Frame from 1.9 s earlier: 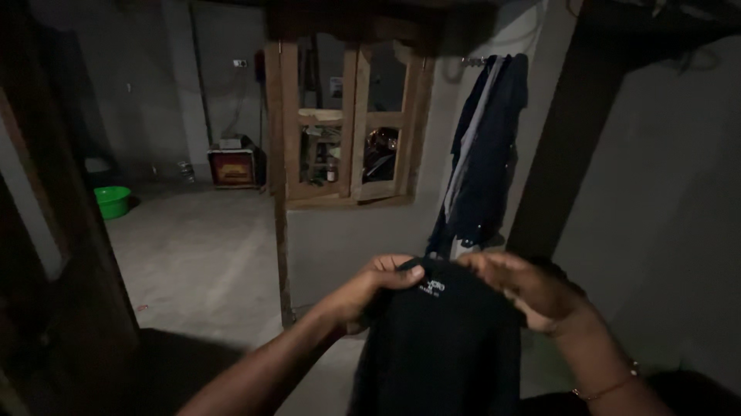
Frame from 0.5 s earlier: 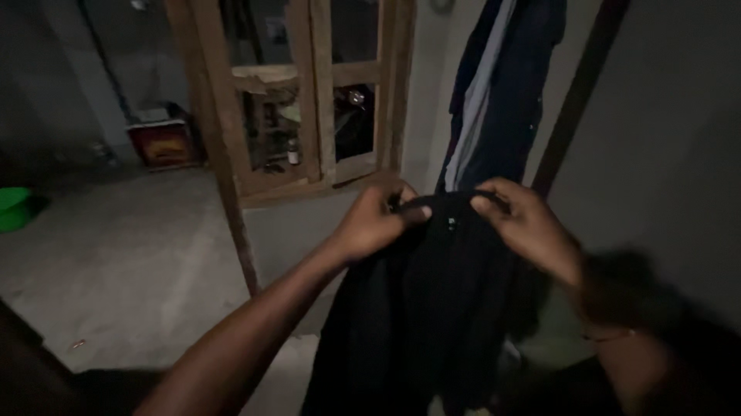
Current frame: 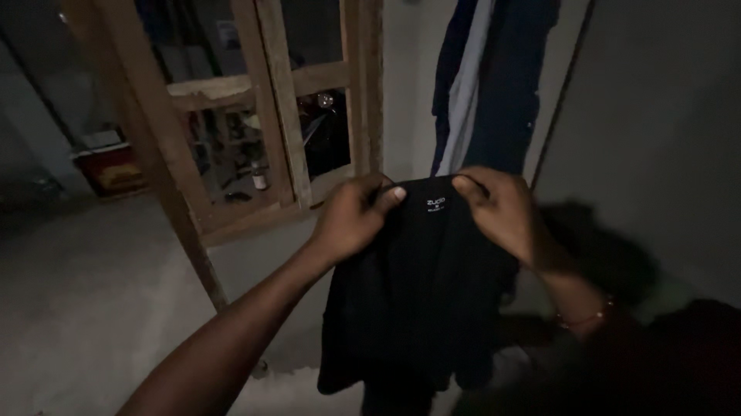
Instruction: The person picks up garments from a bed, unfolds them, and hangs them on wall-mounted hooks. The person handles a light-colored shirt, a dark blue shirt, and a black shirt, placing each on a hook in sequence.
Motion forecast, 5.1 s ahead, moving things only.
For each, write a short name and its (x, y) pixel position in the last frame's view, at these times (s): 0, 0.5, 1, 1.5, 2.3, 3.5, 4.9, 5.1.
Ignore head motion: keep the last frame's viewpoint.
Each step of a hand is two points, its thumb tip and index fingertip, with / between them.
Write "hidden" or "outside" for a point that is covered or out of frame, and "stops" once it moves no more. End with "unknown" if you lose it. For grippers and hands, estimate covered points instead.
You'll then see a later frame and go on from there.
black shirt with white label: (411, 295) (404, 214) (382, 156) (358, 118) (391, 65) (436, 45) (454, 22) (472, 4)
left hand: (403, 193)/(395, 202) (391, 127)/(385, 133) (378, 77)/(375, 86) (370, 36)/(373, 43) outside outside outside outside
right hand: (458, 182)/(456, 186) (432, 121)/(433, 124) (414, 85)/(421, 94) (398, 57)/(405, 64) outside/(425, 4) outside outside outside

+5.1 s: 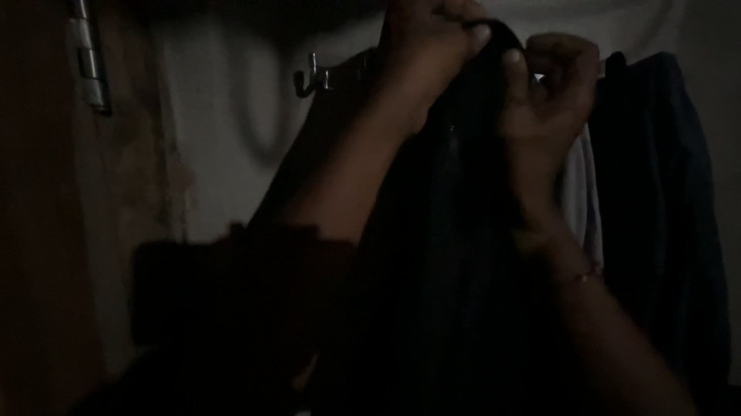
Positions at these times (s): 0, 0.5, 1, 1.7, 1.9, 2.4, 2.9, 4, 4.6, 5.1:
black shirt with white label: (446, 248) (458, 231) (438, 255) (427, 286) (436, 293) (433, 267) (426, 258) (423, 291) stops
left hand: (480, 34)/(477, 21) outside (448, 56)/(449, 53) (438, 179)/(413, 142) (409, 181)/(390, 152) (443, 284)/(406, 249) (425, 312)/(391, 274) outside/(450, 413) outside outside
right hand: (510, 52)/(535, 40) (510, 24)/(499, 21) (466, 105)/(470, 88) (468, 210)/(469, 183) (489, 250)/(491, 224) (476, 343)/(500, 274) (515, 361)/(554, 296) outside/(470, 411) outside outside

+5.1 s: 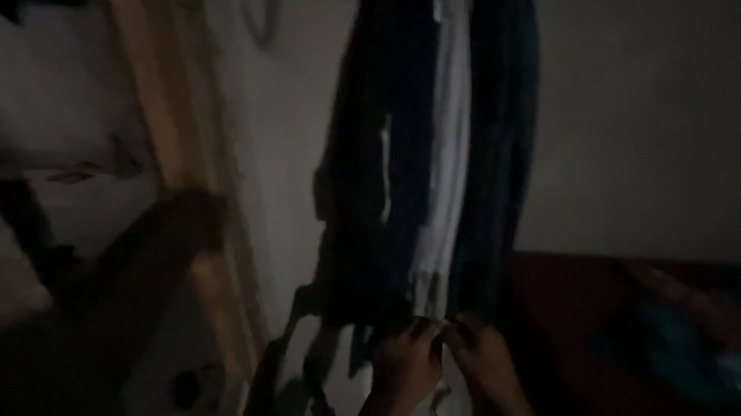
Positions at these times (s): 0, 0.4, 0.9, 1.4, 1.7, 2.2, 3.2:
left hand: (434, 349)/(440, 334) outside outside outside outside outside unknown
right hand: (448, 325)/(446, 318) outside outside outside outside unknown

